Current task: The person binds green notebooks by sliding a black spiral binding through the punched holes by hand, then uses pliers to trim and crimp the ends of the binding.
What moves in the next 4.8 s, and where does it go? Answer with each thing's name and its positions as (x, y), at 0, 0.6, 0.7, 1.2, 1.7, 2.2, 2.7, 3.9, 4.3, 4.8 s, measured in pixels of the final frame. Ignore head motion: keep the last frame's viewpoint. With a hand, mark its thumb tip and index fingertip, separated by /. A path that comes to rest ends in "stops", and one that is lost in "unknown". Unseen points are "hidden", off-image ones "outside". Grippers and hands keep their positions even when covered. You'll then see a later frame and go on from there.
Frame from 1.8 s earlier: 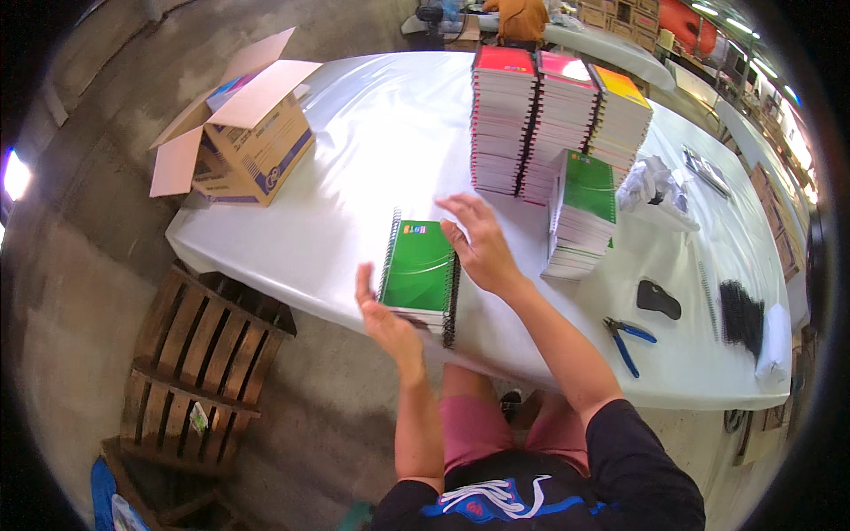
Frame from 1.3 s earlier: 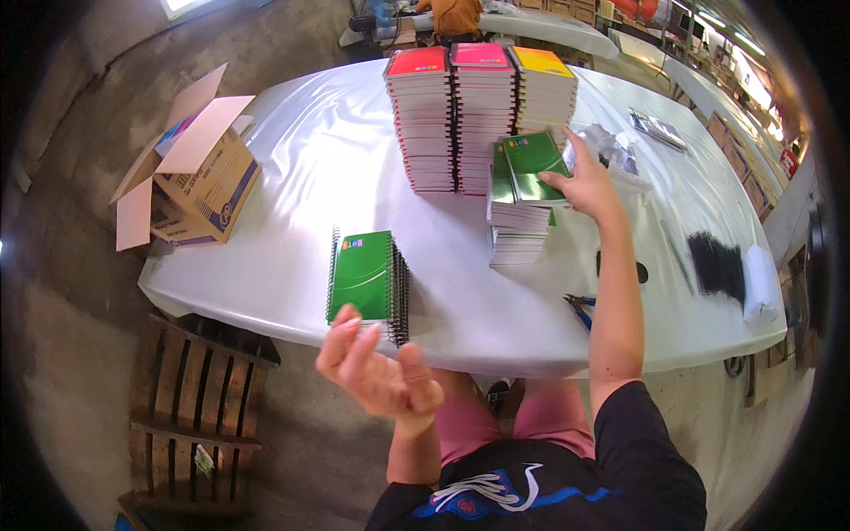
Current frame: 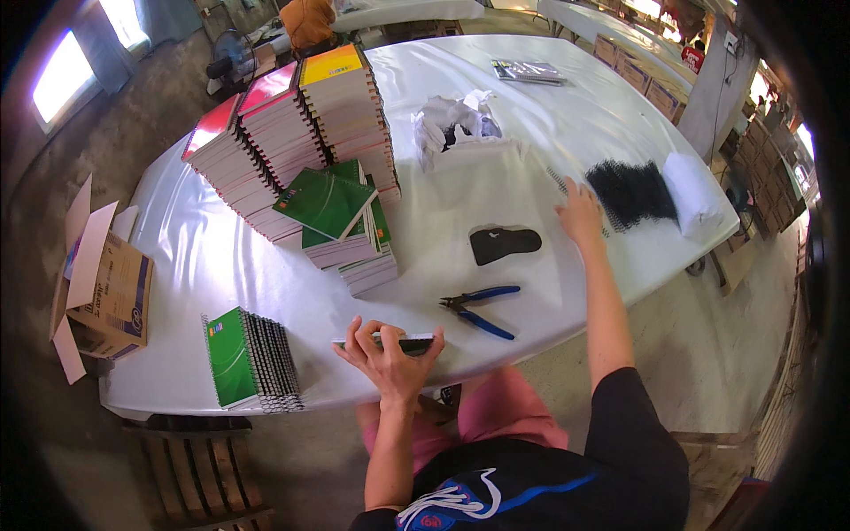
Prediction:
black rubber pad: (505, 244) (505, 244) (505, 244) (505, 244) (505, 244) (505, 244) (473, 332) (409, 325) (378, 335) (474, 289)
green notebook: (396, 345) (381, 354) (382, 354) (386, 353) (383, 347) (387, 346) (395, 353) (407, 352) (410, 352) (374, 332)
black spiral coil: hidden (542, 184) (551, 179) (450, 321) (451, 324) (450, 327) (462, 344) (422, 346) (413, 343) (371, 322)
left hand: (436, 334)/(396, 337) (427, 339)/(397, 345) (426, 339)/(397, 344) (430, 341)/(400, 342) (432, 340)/(394, 336) (428, 347)/(391, 339) (429, 355)/(382, 348) (424, 353)/(355, 335) (418, 348)/(353, 336) (363, 352)/(344, 341)
right hand: (557, 207)/(562, 180) (556, 193)/(553, 180) (556, 182)/(552, 169) (442, 332)/(433, 319) (445, 338)/(423, 321) (465, 309)/(443, 297) (459, 321)/(446, 315) (414, 329)/(385, 329) (420, 314)/(389, 311) (473, 322)/(469, 290)

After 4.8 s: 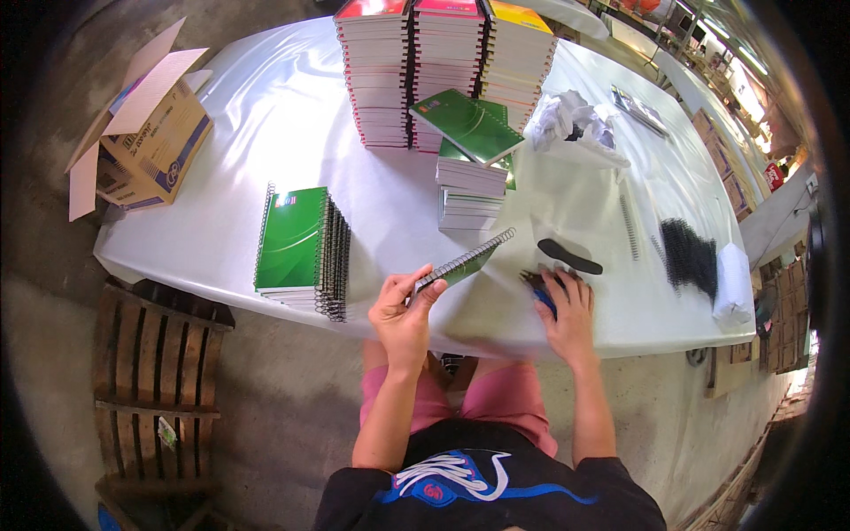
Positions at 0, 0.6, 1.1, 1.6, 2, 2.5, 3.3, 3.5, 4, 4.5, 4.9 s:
blue-handled pliers: (542, 289) (468, 312) (490, 298) (557, 255) stops
green notebook: (460, 268) (442, 261) (410, 273) (282, 227) (299, 237) (288, 238) stops
green notebook: (467, 126) (467, 126) (467, 126) (467, 126) (467, 126) (475, 125) (414, 305) (416, 300) (417, 300) (433, 295) (434, 295)
black spiral coil: (465, 258) (452, 252) (406, 260) (238, 217) (265, 228) (259, 234) stops
black spiral coil: (630, 227) (630, 227) (630, 227) (630, 227) (630, 227) (630, 227) (630, 227) (630, 227) (591, 260) (528, 308) (522, 296)
left hand: (442, 284)/(428, 265) (429, 289)/(423, 267) (381, 302)/(346, 291) (253, 280)/(232, 263) (252, 267)/(255, 248) (194, 348)/(184, 315) (467, 321)/(442, 296) (468, 310)/(441, 294) (466, 303)/(440, 294) (484, 300)/(462, 285) (483, 303)/(464, 286)
right hand: (539, 301)/(546, 271) (461, 335)/(456, 299) (481, 318)/(483, 286) (332, 194)/(327, 142) (317, 193)/(315, 173) (498, 114)/(533, 99) (487, 317)/(483, 289) (609, 213)/(622, 195) (514, 302)/(508, 259) (523, 301)/(505, 277) (505, 305)/(494, 289)

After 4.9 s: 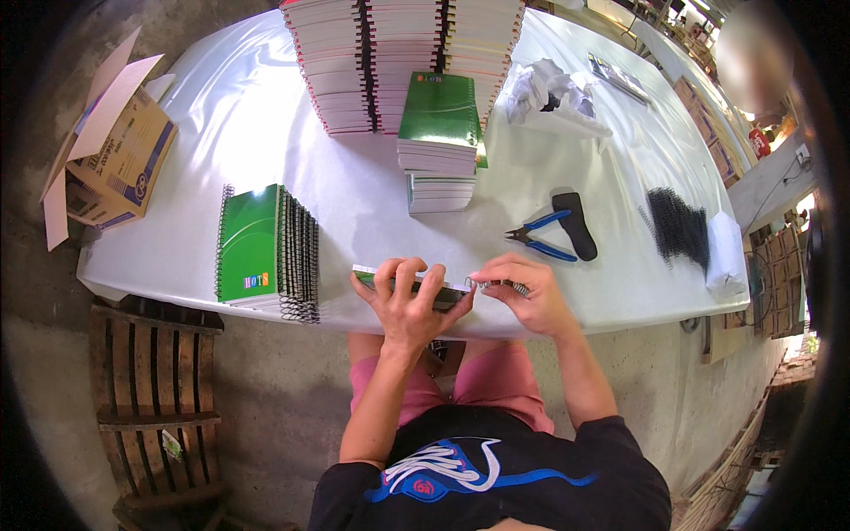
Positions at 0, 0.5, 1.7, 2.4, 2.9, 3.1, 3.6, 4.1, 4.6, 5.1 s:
blue-handled pliers: (538, 235) (538, 235) (538, 235) (538, 235) (538, 235) (538, 235) (538, 235) (538, 235) (541, 241) (454, 323)
black rubber pad: (575, 224) (575, 224) (606, 211) (542, 287) (468, 274) (459, 271) (449, 242) (598, 194) stops
green notebook: (412, 284) (412, 286) (436, 297) (436, 293) (429, 281) (423, 278) (448, 286) (453, 290) (426, 259) (405, 250)
black spiral coil: (502, 284) (503, 287) (520, 296) (520, 316) (506, 307) (490, 299) (462, 282) (466, 278) (436, 253) (422, 246)
left hand: (463, 289)/(442, 274) (465, 291)/(440, 276) (466, 300)/(432, 276) (474, 302)/(426, 282) (473, 297)/(428, 269) (468, 290)/(412, 252) (466, 291)/(403, 244) (428, 268)/(407, 269) (420, 286)/(401, 267) (414, 289)/(402, 277)
right hand: (486, 292)/(473, 276) (486, 297)/(472, 280) (595, 234)/(610, 215) (509, 289)/(496, 286) (491, 264)/(475, 252) (482, 273)/(463, 261) (457, 258)/(435, 244) (596, 213)/(603, 185) (530, 267)/(541, 228) (444, 344)/(436, 305)

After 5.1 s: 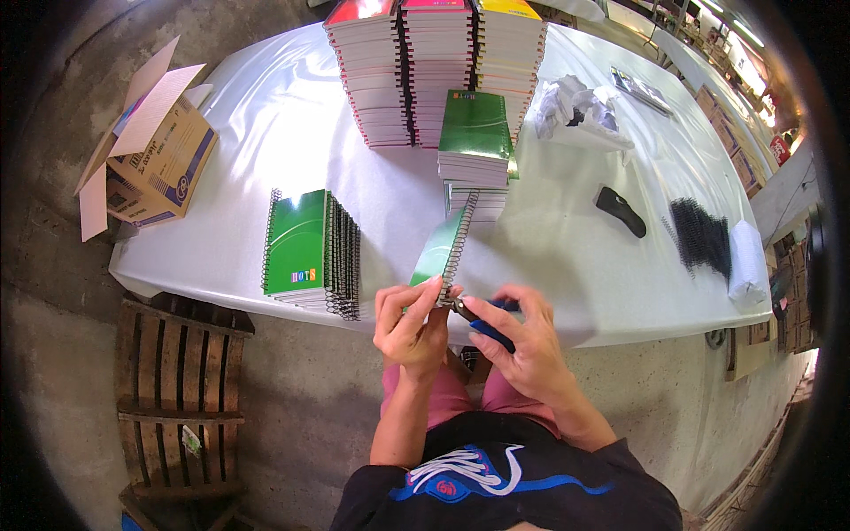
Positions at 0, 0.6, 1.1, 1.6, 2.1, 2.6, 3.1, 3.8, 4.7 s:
blue-handled pliers: (486, 319) (558, 276) stops
green notebook: (442, 252) (374, 300) (280, 221) (295, 241) stops
green notebook: (474, 125) (474, 125) (474, 125) (474, 125) (474, 125) (474, 125) (483, 123) (611, 124) (460, 293)
black spiral coil: (458, 247) (355, 290) (315, 230) (327, 246) stops
left hand: (448, 291)/(438, 278) (334, 346)/(275, 334) (216, 260)/(202, 241) (257, 292)/(256, 270) (400, 361)/(404, 357) (419, 154)/(403, 138) (476, 173)/(445, 141) (475, 138)/(430, 125) (481, 297)/(444, 268)
right hand: (475, 342)/(469, 304) (522, 283)/(543, 234) (301, 190)/(306, 140) (332, 243)/(329, 215) (505, 309)/(508, 303) (505, 355)/(495, 354) (491, 134)/(504, 143) (609, 147)/(606, 146) (482, 305)/(469, 260)

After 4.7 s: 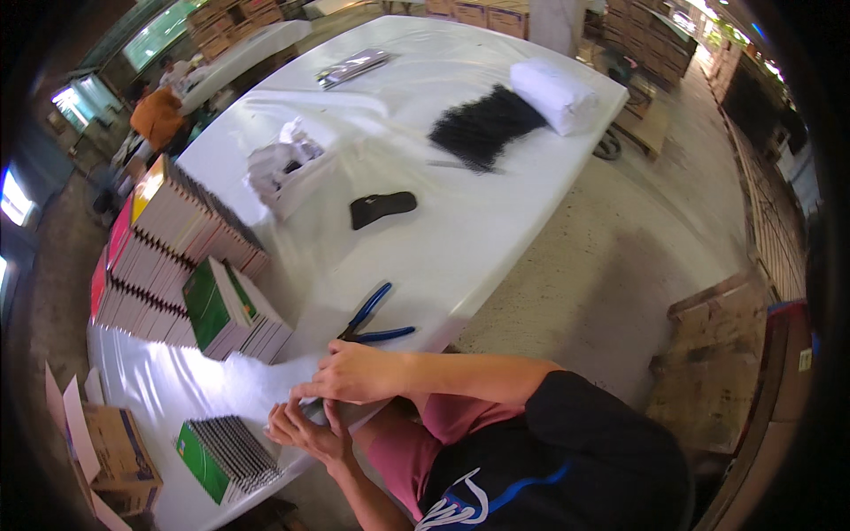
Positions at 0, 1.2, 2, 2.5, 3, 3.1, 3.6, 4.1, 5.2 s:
black rubber pad: (381, 208) (381, 208) (381, 208) (377, 222) (356, 199) (364, 303) (325, 394) (304, 369) (343, 253)
green notebook: (312, 409) (316, 404) (313, 398) (311, 402) (319, 403) (320, 403) (318, 405) (322, 399) (290, 397)
black spiral coil: hidden hidden (356, 357) (371, 370) (378, 370) (379, 366) (378, 372) (349, 379) (289, 382)
left hand: (333, 394)/(293, 397) (350, 371)/(313, 391) (366, 357)/(318, 368) (369, 360)/(324, 369) (362, 378)/(315, 393) (364, 380)/(319, 395) (365, 380)/(322, 391) (354, 381)/(288, 390) (301, 402)/(285, 403)
right hand: (338, 399)/(296, 382) (409, 115)/(398, 97) (359, 344)/(354, 344) (390, 235)/(366, 221) (384, 214)/(369, 209) (365, 311)/(350, 312) (353, 358)/(336, 364) (333, 358)/(311, 363) (395, 323)/(371, 295)

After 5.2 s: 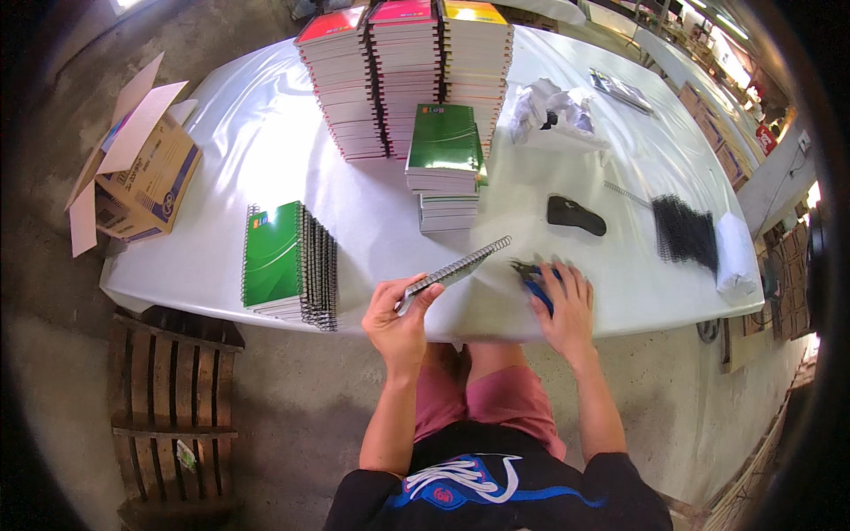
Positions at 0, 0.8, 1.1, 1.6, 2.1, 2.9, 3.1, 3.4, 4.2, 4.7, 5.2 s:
blue-handled pliers: (534, 281) (476, 350) (523, 295) (553, 268) stops
green notebook: (446, 276) (420, 266) (410, 292) (255, 247) (277, 255) stops
green notebook: (444, 137) (444, 137) (444, 137) (444, 137) (444, 137) (480, 110) (435, 250) (451, 284) (442, 298) stops
black spiral coil: (458, 264) (444, 261) (416, 276) (206, 253) (244, 247) stops
black spiral coil: (628, 195) (628, 195) (628, 195) (628, 195) (628, 195) (628, 195) (628, 195) (628, 195) (536, 276) (523, 291) (504, 284)
left hand: (435, 288)/(420, 276) (439, 307)/(430, 299) (411, 315)/(370, 318) (235, 305)/(219, 286) (241, 281)/(250, 261) (426, 302)/(381, 271) (503, 309)/(478, 262) (501, 294)/(466, 269) (489, 291)/(465, 284) (497, 296)/(467, 283) (486, 294)/(461, 284)
right hand: (539, 296)/(546, 261) (479, 367)/(461, 331) (515, 316)/(517, 278) (298, 229)/(285, 164) (293, 220)/(292, 193) (476, 138)/(495, 119) (483, 260)/(471, 232) (561, 241)/(558, 209) (526, 281)/(516, 266) (508, 300)/(496, 285) (502, 297)/(500, 286)

